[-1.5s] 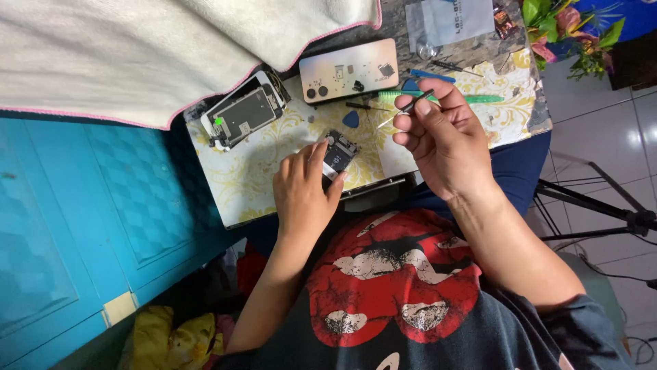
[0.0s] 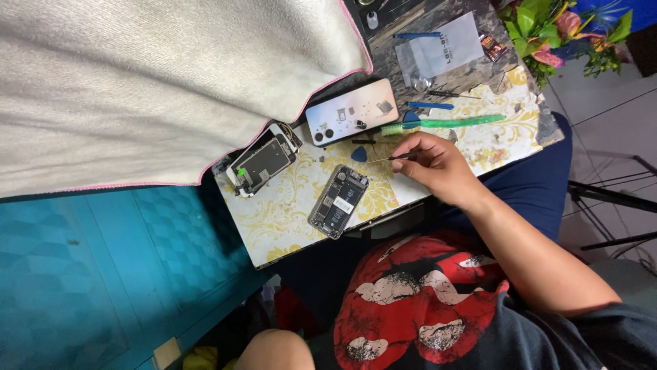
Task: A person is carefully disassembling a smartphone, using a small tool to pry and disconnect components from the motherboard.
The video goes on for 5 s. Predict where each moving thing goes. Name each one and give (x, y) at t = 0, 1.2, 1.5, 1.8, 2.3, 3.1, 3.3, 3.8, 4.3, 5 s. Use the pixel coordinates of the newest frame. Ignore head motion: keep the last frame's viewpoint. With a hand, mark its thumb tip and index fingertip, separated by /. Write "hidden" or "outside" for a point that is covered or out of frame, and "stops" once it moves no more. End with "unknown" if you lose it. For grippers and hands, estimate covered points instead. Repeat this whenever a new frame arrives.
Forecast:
small black-handled precision screwdriver: (402, 156) (409, 130) (418, 120) (428, 123) (416, 130) (391, 146) (381, 153) (380, 179) (374, 185) (370, 173)
left hand: (347, 181)/(344, 170) (344, 147)/(343, 144) (326, 159)/(326, 154) (345, 173)/(330, 161) (360, 172)/(339, 148) (356, 183)/(352, 182) (351, 186)/(347, 184) (353, 193)/(344, 196) (344, 198)/(340, 198) (346, 191)/(343, 187)
right hand: (397, 164)/(396, 153) (406, 143)/(415, 116) (414, 124)/(440, 97) (425, 129)/(441, 99) (415, 141)/(414, 114) (389, 151)/(405, 120) (376, 166)/(394, 128) (379, 181)/(396, 156) (372, 191)/(385, 170) (369, 179)/(376, 157)

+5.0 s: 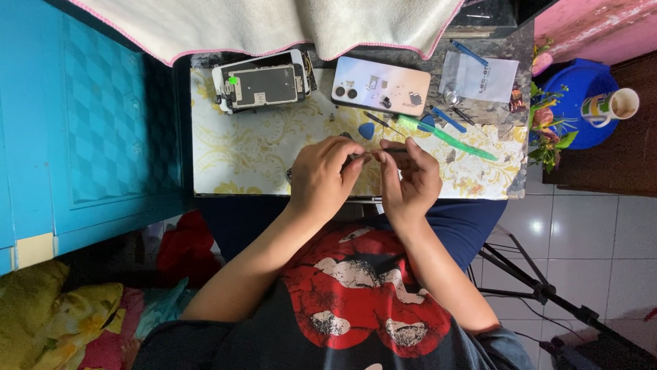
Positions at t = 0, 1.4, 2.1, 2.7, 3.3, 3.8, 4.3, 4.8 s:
small black-handled precision screwdriver: (391, 150) (371, 152) (362, 134) (355, 125) (360, 126) (361, 131) (357, 133) (355, 134)
left hand: (361, 155)/(360, 150) (338, 178)/(349, 166) (331, 163)/(341, 151) (326, 156)/(335, 142) (334, 171)/(332, 161) (348, 181)/(349, 155) stops
right hand: (384, 155)/(408, 138) (365, 159)/(375, 138) (360, 140)/(369, 119) (353, 131)/(362, 108) (355, 133)/(366, 111) (355, 138)/(365, 114) (352, 138)/(361, 119) (350, 140)/(359, 121)

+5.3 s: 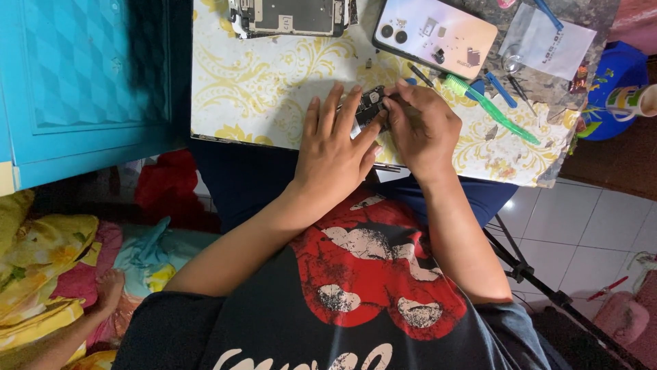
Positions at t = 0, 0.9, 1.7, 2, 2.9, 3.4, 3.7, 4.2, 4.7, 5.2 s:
small black-handled precision screwdriver: (393, 96) (389, 100) (386, 99) hidden hidden hidden hidden hidden (398, 113) (384, 114)
left hand: (375, 145)/(383, 116) (374, 143)/(384, 116) (374, 144)/(382, 116) (374, 144)/(380, 115) (362, 139)/(377, 115) (361, 129)/(367, 109) (366, 138)/(353, 97) (372, 141)/(351, 102) (372, 131)/(357, 103) (357, 116)/(348, 90)
right hand: (386, 100)/(399, 84) (389, 99)/(393, 86) (389, 97)/(392, 96) (376, 97)/(408, 108) (378, 93)/(417, 107) (371, 98)/(407, 106) (384, 94)/(410, 106) (371, 96)/(399, 108) (398, 115)/(402, 112) (385, 112)/(393, 115)

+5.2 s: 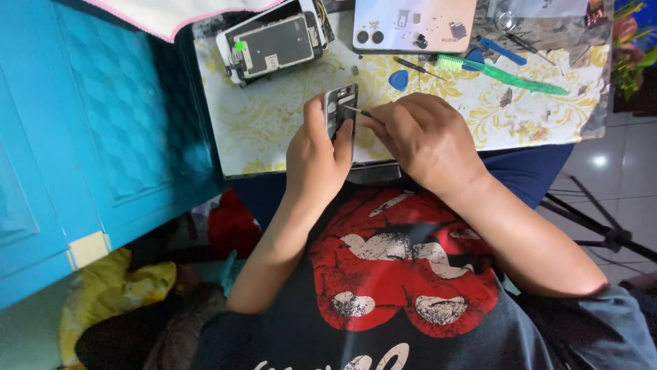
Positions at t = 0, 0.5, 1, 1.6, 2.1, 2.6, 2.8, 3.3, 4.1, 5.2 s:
opened smartphone body with exposed battery: (340, 121) (324, 120) (330, 129) (334, 136) (329, 127) (332, 128) (333, 130) (333, 129) (339, 140) (341, 137)
small black-handled precision screwdriver: (369, 115) (355, 127) (366, 152) (359, 159) (351, 154) (354, 150) (358, 153) (358, 151) (380, 199) (381, 151)
left hand: (347, 123)/(331, 103) (335, 120)/(316, 101) (336, 128)/(327, 110) (333, 155)/(326, 125) (324, 140)/(318, 116) (327, 139)/(322, 114) (328, 143)/(324, 116) (323, 143)/(322, 114) (337, 157)/(330, 124) (352, 155)/(336, 110)
right hand: (369, 113)/(377, 113) (365, 127)/(364, 129) (358, 153)/(367, 142) (378, 153)/(363, 156) (352, 156)/(356, 153) (356, 146)/(365, 158) (357, 155)/(365, 148) (360, 147)/(367, 147) (361, 184)/(373, 168) (397, 165)/(390, 145)

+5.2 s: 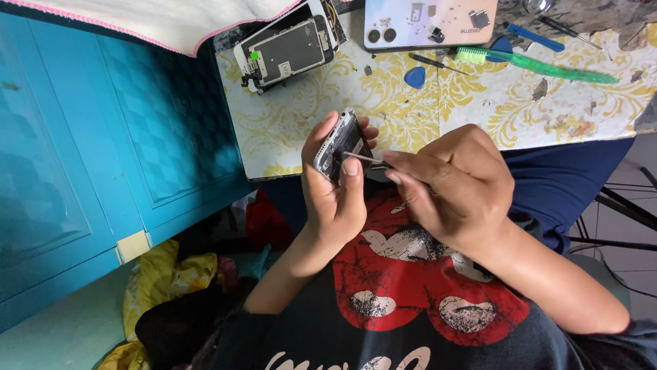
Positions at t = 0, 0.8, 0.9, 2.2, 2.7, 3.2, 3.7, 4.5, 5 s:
opened smartphone body with exposed battery: (342, 148) (341, 142) (342, 136) (365, 134) stops
small black-handled precision screwdriver: (380, 162) (365, 155) (360, 150) (365, 86) (359, 85) (360, 83) (365, 79) (350, 86) (344, 84)
left hand: (353, 166)/(336, 121) (345, 154)/(336, 112) (344, 147)/(337, 110) (366, 143)/(339, 83) stops
right hand: (396, 176)/(390, 156) (374, 164)/(372, 150) (369, 157)/(364, 144) (367, 94)/(373, 81) (358, 92)/(362, 70) (363, 92)/(365, 64) (363, 91)/(372, 56) (355, 104)/(351, 101) (352, 101)/(358, 98)

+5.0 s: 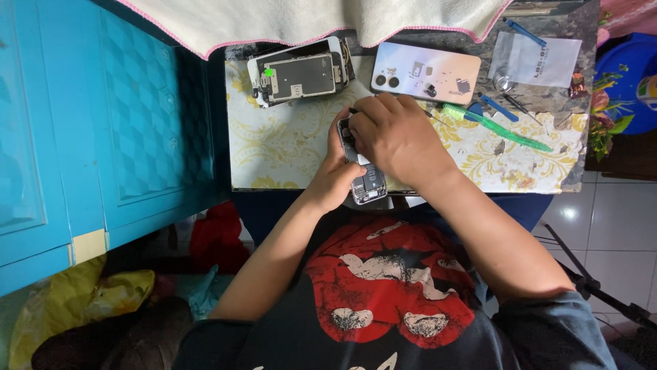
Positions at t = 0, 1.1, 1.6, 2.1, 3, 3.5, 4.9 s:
opened smartphone body with exposed battery: (361, 160) (362, 161) (356, 155) (355, 157) (358, 147) (378, 139) (379, 147)
small black-handled precision screwdriver: (353, 112) (363, 120) (392, 90) (421, 60) (460, 110) (452, 108) (455, 109)
left hand: (363, 167)/(348, 110) (358, 168)/(351, 113) (351, 164)/(350, 109) (353, 151)/(355, 113) (368, 143)/(357, 112) (386, 154)/(374, 122) (408, 95)/(415, 69)
right hand: (357, 128)/(362, 126) (363, 139)/(367, 136) (388, 113)/(391, 113) (424, 74)/(426, 78) (461, 110)/(467, 100) (441, 114)/(463, 98) (445, 117)/(467, 99)

